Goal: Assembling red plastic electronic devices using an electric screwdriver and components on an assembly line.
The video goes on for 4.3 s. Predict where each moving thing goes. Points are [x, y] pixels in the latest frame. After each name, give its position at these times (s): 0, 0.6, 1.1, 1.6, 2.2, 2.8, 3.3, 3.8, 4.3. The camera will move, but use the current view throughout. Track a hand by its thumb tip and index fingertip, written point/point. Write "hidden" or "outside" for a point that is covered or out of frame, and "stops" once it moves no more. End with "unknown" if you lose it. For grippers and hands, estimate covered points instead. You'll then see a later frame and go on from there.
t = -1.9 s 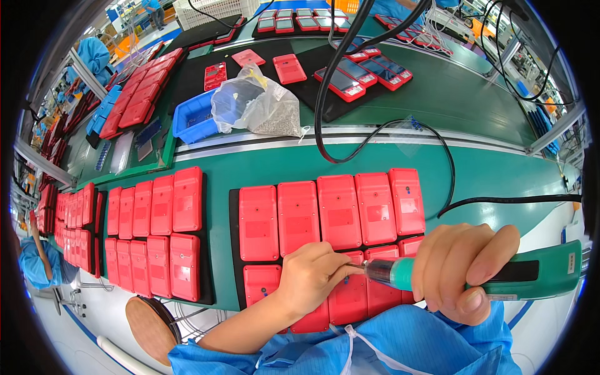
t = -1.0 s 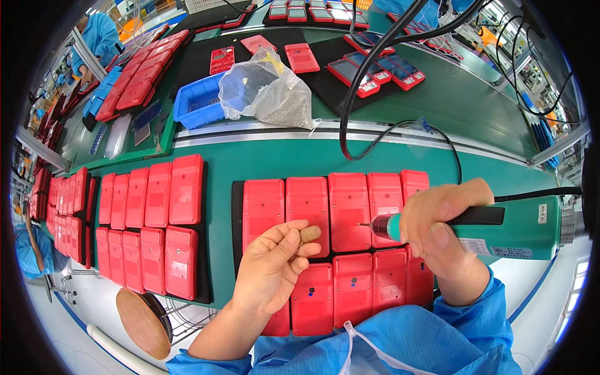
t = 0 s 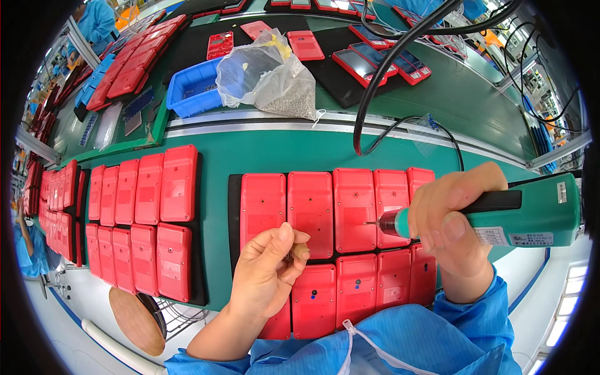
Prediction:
green electric screwdriver: [487, 217] [484, 217] [481, 215] [514, 273] [507, 325] [458, 254] [433, 253] [412, 220] [434, 290]
handful of small screws: hidden hidden hidden hidden [316, 282] [264, 283] [255, 280] hidden hidden
left hand: [280, 228]/[303, 233] [286, 231]/[304, 230] [294, 235]/[312, 233] [317, 241]/[336, 249] [315, 246]/[332, 267] [251, 263]/[272, 259] [243, 261]/[257, 258] [240, 255]/[251, 262] [294, 275]/[278, 280]
right hand: [452, 219]/[462, 191] [420, 224]/[444, 195] [418, 220]/[439, 205] [527, 284]/[534, 237] [492, 350]/[527, 305] [383, 251]/[412, 228] [352, 255]/[375, 229] [332, 219]/[353, 204] [367, 298]/[391, 266]

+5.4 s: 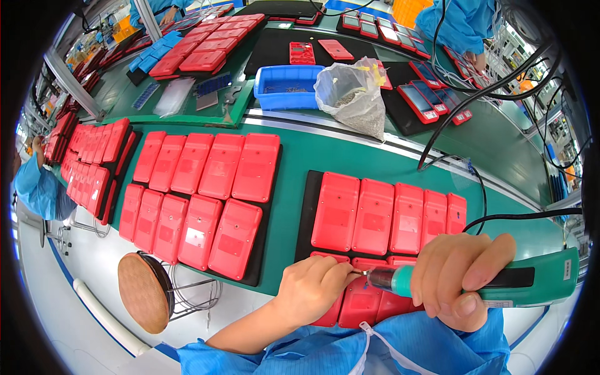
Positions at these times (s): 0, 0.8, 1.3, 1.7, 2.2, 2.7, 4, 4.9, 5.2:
green electric screwdriver: [480, 280] [465, 281] [454, 232] [439, 224] [424, 192] [477, 240] [510, 352] [523, 322] [522, 320]
handful of small screws: hidden hidden hidden [289, 255] hidden hidden hidden [414, 335] hidden
left hand: [349, 275]/[347, 269] [347, 281]/[344, 271] [286, 232]/[290, 217] [277, 232]/[295, 232] [284, 229]/[299, 227] [310, 262]/[312, 276] [408, 338]/[407, 335] [419, 318]/[427, 319] [421, 315]/[428, 322]
right hand: [470, 305]/[473, 283] [441, 325]/[453, 285] [422, 253]/[447, 217] [392, 242]/[411, 213] [368, 194]/[391, 181] [447, 232]/[460, 215] [504, 370]/[511, 356] [505, 321]/[519, 313] [499, 318]/[515, 310]

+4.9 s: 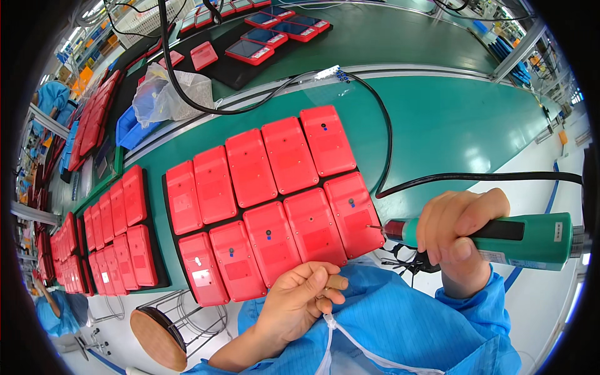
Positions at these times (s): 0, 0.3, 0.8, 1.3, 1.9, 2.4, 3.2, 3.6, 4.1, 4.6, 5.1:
green electric screwdriver: [487, 238] [482, 236] [481, 223] [507, 257] [491, 297] [459, 285] [434, 291] [423, 271] [410, 368] [386, 372] [352, 329]
left hand: [316, 271]/[335, 268] [313, 268]/[334, 272] [326, 260]/[335, 261] [302, 257]/[315, 263] [312, 259]/[319, 279] [304, 285]/[315, 285] [302, 285]/[319, 288] [291, 282]/[307, 280] [285, 276]/[304, 285] [285, 275]/[304, 289] [273, 300]/[292, 289]
right hand: [442, 248]/[467, 224] [423, 245]/[451, 223] [410, 223]/[428, 216] [435, 307]/[452, 284] [416, 338]/[430, 320] [391, 292]/[416, 274] [355, 297]/[378, 281] [335, 273]/[357, 261] outside/[419, 359] outside [317, 333]/[322, 316]

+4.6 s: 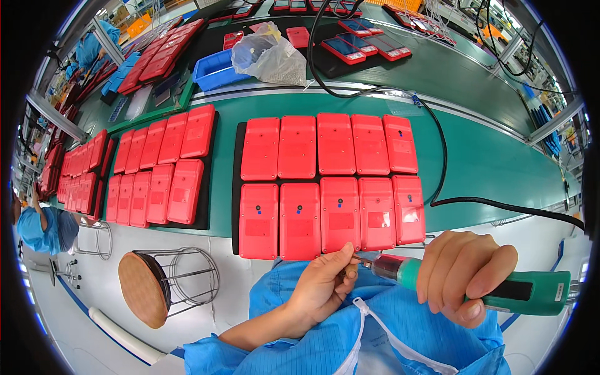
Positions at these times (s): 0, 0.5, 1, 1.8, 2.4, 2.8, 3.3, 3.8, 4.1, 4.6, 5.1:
green electric screwdriver: [476, 284] [459, 244] [449, 236] [443, 231] [432, 216] [452, 265] [431, 296] [425, 299] [418, 301] [404, 299] [386, 251]
left hand: [343, 243]/[357, 261] [323, 266]/[341, 260] [327, 266]/[344, 258] [327, 267]/[344, 264] [306, 267]/[326, 253] [306, 265]/[315, 269] [297, 266]/[312, 276] [300, 256]/[318, 268] [308, 260]/[319, 276] [306, 259]/[318, 271] [296, 266]/[317, 262]
right hand: [452, 316]/[477, 287] [420, 262]/[438, 237] [400, 255]/[414, 228] [391, 243]/[407, 238] [372, 227]/[388, 212] [450, 288]/[470, 245] [438, 336]/[451, 298] [431, 340]/[443, 301] [417, 343]/[431, 308] [397, 344]/[417, 308] [355, 279]/[374, 248]

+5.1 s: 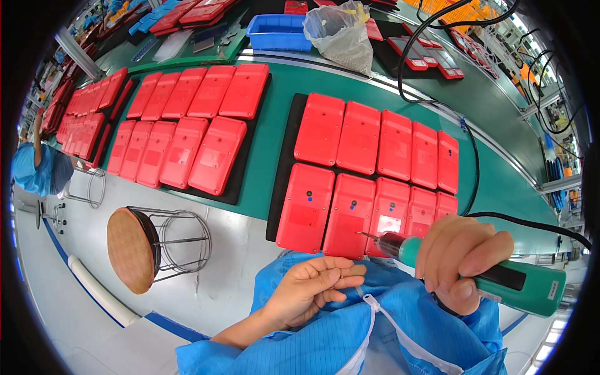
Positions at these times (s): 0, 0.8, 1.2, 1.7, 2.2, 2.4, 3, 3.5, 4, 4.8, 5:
green electric screwdriver: [478, 270] [472, 280] [482, 301] [483, 281] [462, 274] [457, 273] [460, 261] [475, 259] [523, 271] [505, 297] [493, 302]
left hand: [334, 264]/[352, 262] [337, 256]/[361, 261] [346, 254]/[361, 265] [347, 258]/[368, 260] [333, 269]/[350, 277] [329, 268]/[352, 270] [328, 270]/[341, 271] [318, 269]/[326, 271] [324, 267]/[330, 274] [328, 269]/[341, 269] [334, 272]/[346, 268]
right hand: [444, 293]/[469, 266] [446, 319]/[470, 287] [479, 343]/[497, 311] [475, 321]/[492, 291] [430, 306]/[444, 281] [421, 306]/[437, 281] [410, 280]/[433, 263] [402, 261]/[421, 251] [558, 287]/[557, 261] [521, 315]/[527, 289] [508, 325]/[518, 298]

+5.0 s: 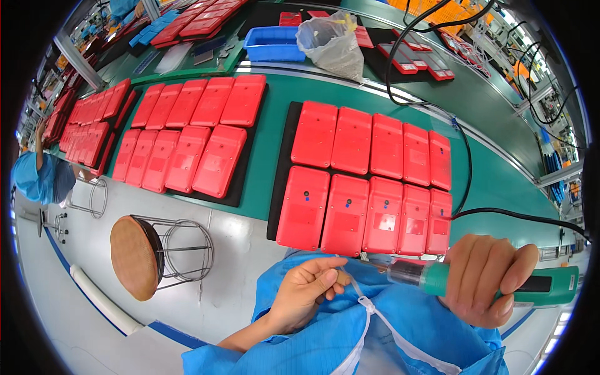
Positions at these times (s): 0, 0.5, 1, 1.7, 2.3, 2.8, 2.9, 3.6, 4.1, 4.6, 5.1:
green electric screwdriver: [487, 282] [446, 292] [434, 262] [373, 237] [364, 214] [473, 147] [511, 144] [496, 161] [501, 170] stops
left hand: [333, 269]/[345, 265] [317, 263]/[331, 274] [304, 252]/[330, 267] [293, 236]/[301, 264] [300, 231]/[304, 259] [269, 236]/[288, 259] [250, 248]/[262, 269] [316, 27]/[319, 32] [316, 38]/[318, 37] [328, 48]/[331, 29] [316, 100]/[319, 85]
right hand: [507, 304]/[514, 277] [455, 327]/[461, 297] [433, 301]/[451, 266] [348, 271]/[362, 238] [317, 230]/[331, 214] [412, 164]/[417, 146] [485, 142]/[475, 126] [494, 177]/[499, 167] [449, 128]/[450, 120] [442, 137]/[443, 126] [445, 136]/[446, 129]

